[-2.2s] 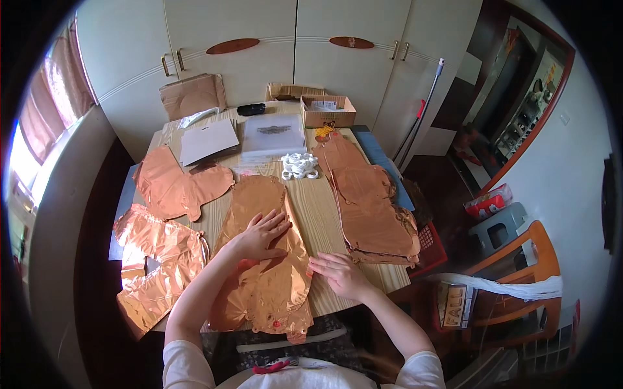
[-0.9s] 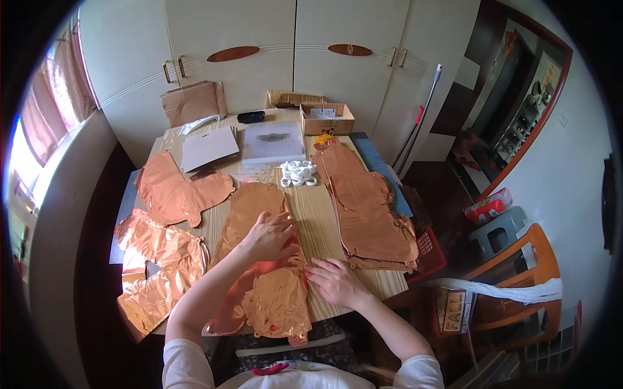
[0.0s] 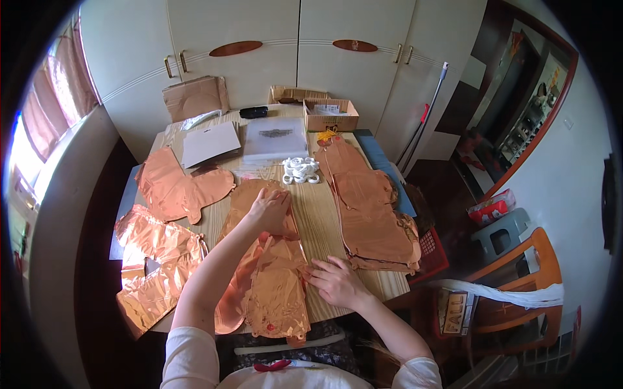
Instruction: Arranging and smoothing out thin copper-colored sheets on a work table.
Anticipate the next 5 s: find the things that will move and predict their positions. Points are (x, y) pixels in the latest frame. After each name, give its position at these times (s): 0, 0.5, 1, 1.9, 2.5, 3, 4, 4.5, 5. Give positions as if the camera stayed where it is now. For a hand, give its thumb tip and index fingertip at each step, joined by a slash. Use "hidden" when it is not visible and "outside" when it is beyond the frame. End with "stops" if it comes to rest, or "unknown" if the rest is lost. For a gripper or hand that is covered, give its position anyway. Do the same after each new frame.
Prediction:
left hand: (295, 240)/(287, 195) (295, 236)/(291, 201) (306, 261)/(298, 231) (296, 237)/(286, 192) (296, 238)/(287, 193) (299, 238)/(291, 196) (250, 293)/(244, 266) (262, 288)/(258, 260) (257, 299)/(250, 273)
right hand: (318, 286)/(308, 277) (317, 287)/(306, 278) (316, 288)/(305, 277) (320, 289)/(308, 280) (322, 274)/(308, 264) (325, 284)/(313, 277) (305, 256)/(306, 236) (303, 259)/(307, 233) (296, 272)/(298, 241)

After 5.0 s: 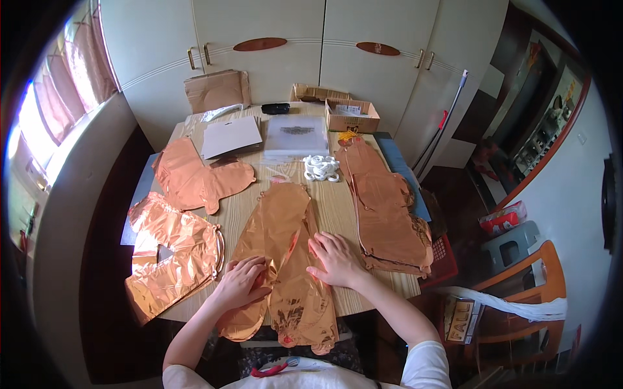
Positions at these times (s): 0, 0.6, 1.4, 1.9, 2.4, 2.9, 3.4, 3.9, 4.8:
left hand: (269, 292)/(265, 266) (221, 316)/(211, 316) (316, 315)/(316, 304) (321, 315)/(320, 304) (283, 288)/(277, 251) (280, 269)/(269, 228) (273, 243)/(259, 207) (280, 304)/(272, 258) unknown
right hand: (310, 268)/(314, 238) (310, 268)/(312, 237) (313, 269)/(305, 245) (317, 275)/(301, 274) (314, 278)/(306, 275) (315, 278)/(307, 277) stops

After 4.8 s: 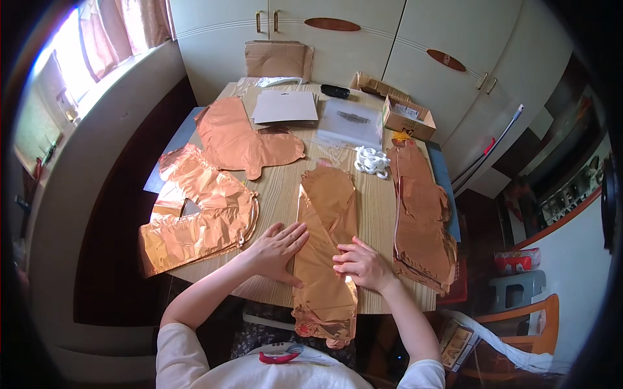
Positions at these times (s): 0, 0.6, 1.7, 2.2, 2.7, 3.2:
right hand: (343, 273)/(337, 268) (342, 274)/(337, 269) (299, 303)/(288, 286) (298, 314)/(290, 290) (357, 335)/(360, 324) (344, 325)/(340, 331)

